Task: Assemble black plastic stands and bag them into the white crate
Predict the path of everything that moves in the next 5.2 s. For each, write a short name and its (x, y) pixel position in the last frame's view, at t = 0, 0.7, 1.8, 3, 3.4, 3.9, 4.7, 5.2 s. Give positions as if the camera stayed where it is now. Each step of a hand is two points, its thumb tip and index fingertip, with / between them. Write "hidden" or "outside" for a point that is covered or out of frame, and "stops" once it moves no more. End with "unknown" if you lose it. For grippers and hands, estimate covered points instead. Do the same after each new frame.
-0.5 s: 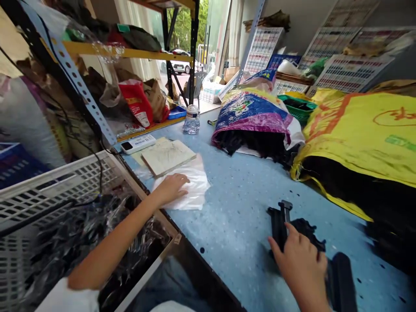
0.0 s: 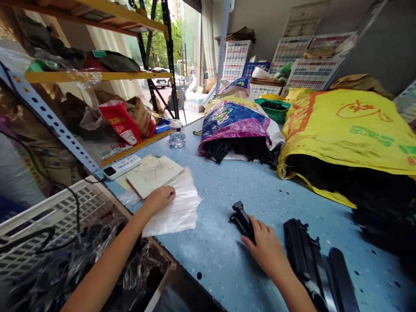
black plastic stand parts: (244, 224) (242, 221) (242, 223) (241, 222) (240, 224) (278, 263) (309, 265) (333, 300)
clear plastic bag: hidden hidden hidden (183, 189) (183, 191) (217, 215) (273, 233) (301, 248)
left hand: (175, 196)/(175, 198) (172, 185)/(175, 182) (180, 189)/(173, 188) (183, 188)/(178, 190) (179, 184)/(177, 185) (233, 195)/(228, 199) (264, 217)/(260, 222) (293, 257)/(288, 257)
right hand: (249, 234)/(248, 216) (250, 240)/(250, 216) (249, 239)/(247, 216) (250, 241)/(247, 217) (250, 241)/(247, 218) (265, 267)/(269, 233) (300, 273)/(312, 251) (325, 311)/(307, 260)

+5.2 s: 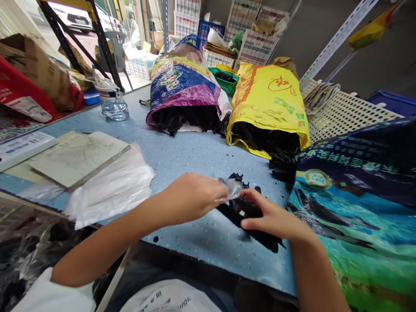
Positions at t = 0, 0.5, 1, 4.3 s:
black plastic stand parts: (247, 217) (246, 201) (227, 209) hidden
clear plastic bag: (229, 190) (242, 182) (217, 174) hidden
left hand: (222, 198)/(221, 199) (223, 228)/(231, 226) (195, 187)/(199, 166) (4, 250)/outside
right hand: (242, 225)/(236, 198) (256, 193)/(247, 180) (216, 212)/(233, 196) (212, 210)/(218, 194)

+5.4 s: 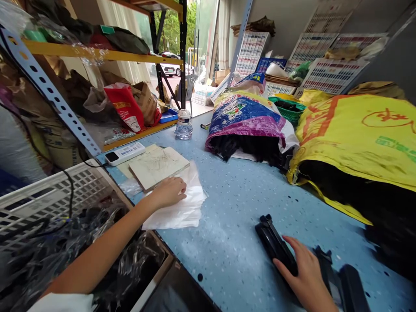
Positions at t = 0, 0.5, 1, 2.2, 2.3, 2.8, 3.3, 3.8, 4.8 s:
black plastic stand parts: (276, 247) (272, 244) (272, 245) (271, 243) (271, 243) (269, 242) (260, 298) (290, 290) outside
clear plastic bag: hidden hidden hidden hidden hidden (184, 193) (222, 256) (282, 280) (329, 292)
left hand: (184, 195)/(183, 195) (164, 182)/(161, 182) (188, 184)/(192, 180) (187, 196)/(189, 198) (185, 194)/(187, 196) (185, 188)/(182, 190) (247, 229)/(243, 234) (295, 280)/(286, 282) (322, 238)/(305, 240)
right hand: (279, 256)/(283, 238) (274, 255)/(279, 236) (274, 255)/(277, 238) (275, 256)/(276, 239) (275, 256)/(276, 238) (278, 263)/(274, 236) outside/(257, 269) (293, 310)/(282, 262) outside/(331, 285)

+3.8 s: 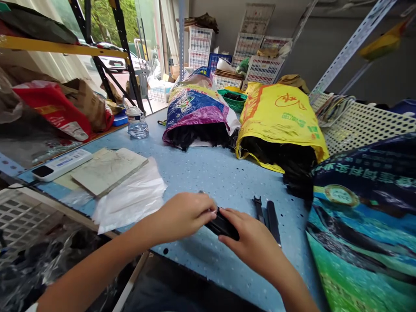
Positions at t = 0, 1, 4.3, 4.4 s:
black plastic stand parts: (221, 224) (244, 217) hidden hidden
black plastic stand parts: (268, 219) (268, 219) (268, 219) (262, 212)
clear plastic bag: (209, 217) (232, 210) hidden hidden
left hand: (215, 212)/(214, 218) (224, 179)/(222, 186) (37, 248)/(40, 243) (78, 229)/(84, 224)
right hand: (224, 236)/(218, 210) (263, 218)/(239, 208) unknown

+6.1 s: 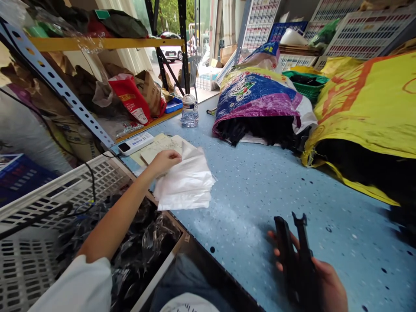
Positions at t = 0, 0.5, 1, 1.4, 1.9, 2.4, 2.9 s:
black plastic stand parts: (297, 264) (295, 266) (304, 274) (308, 279) outside (322, 292) (393, 300)
clear plastic bag: (185, 165) (191, 171) (192, 174) (195, 176) (255, 232) (260, 267) (302, 246)
left hand: (182, 160)/(181, 161) (185, 166)/(182, 167) (191, 167)/(185, 171) (198, 165)/(192, 170) (271, 220)/(273, 217) (273, 226)/(282, 228) (278, 265)/(287, 263)
right hand: (310, 252)/(289, 235) (302, 254)/(283, 234) (302, 257)/(285, 237) (301, 257)/(285, 234) outside/(299, 251) (285, 289)/(281, 235) (307, 260)/(331, 249)

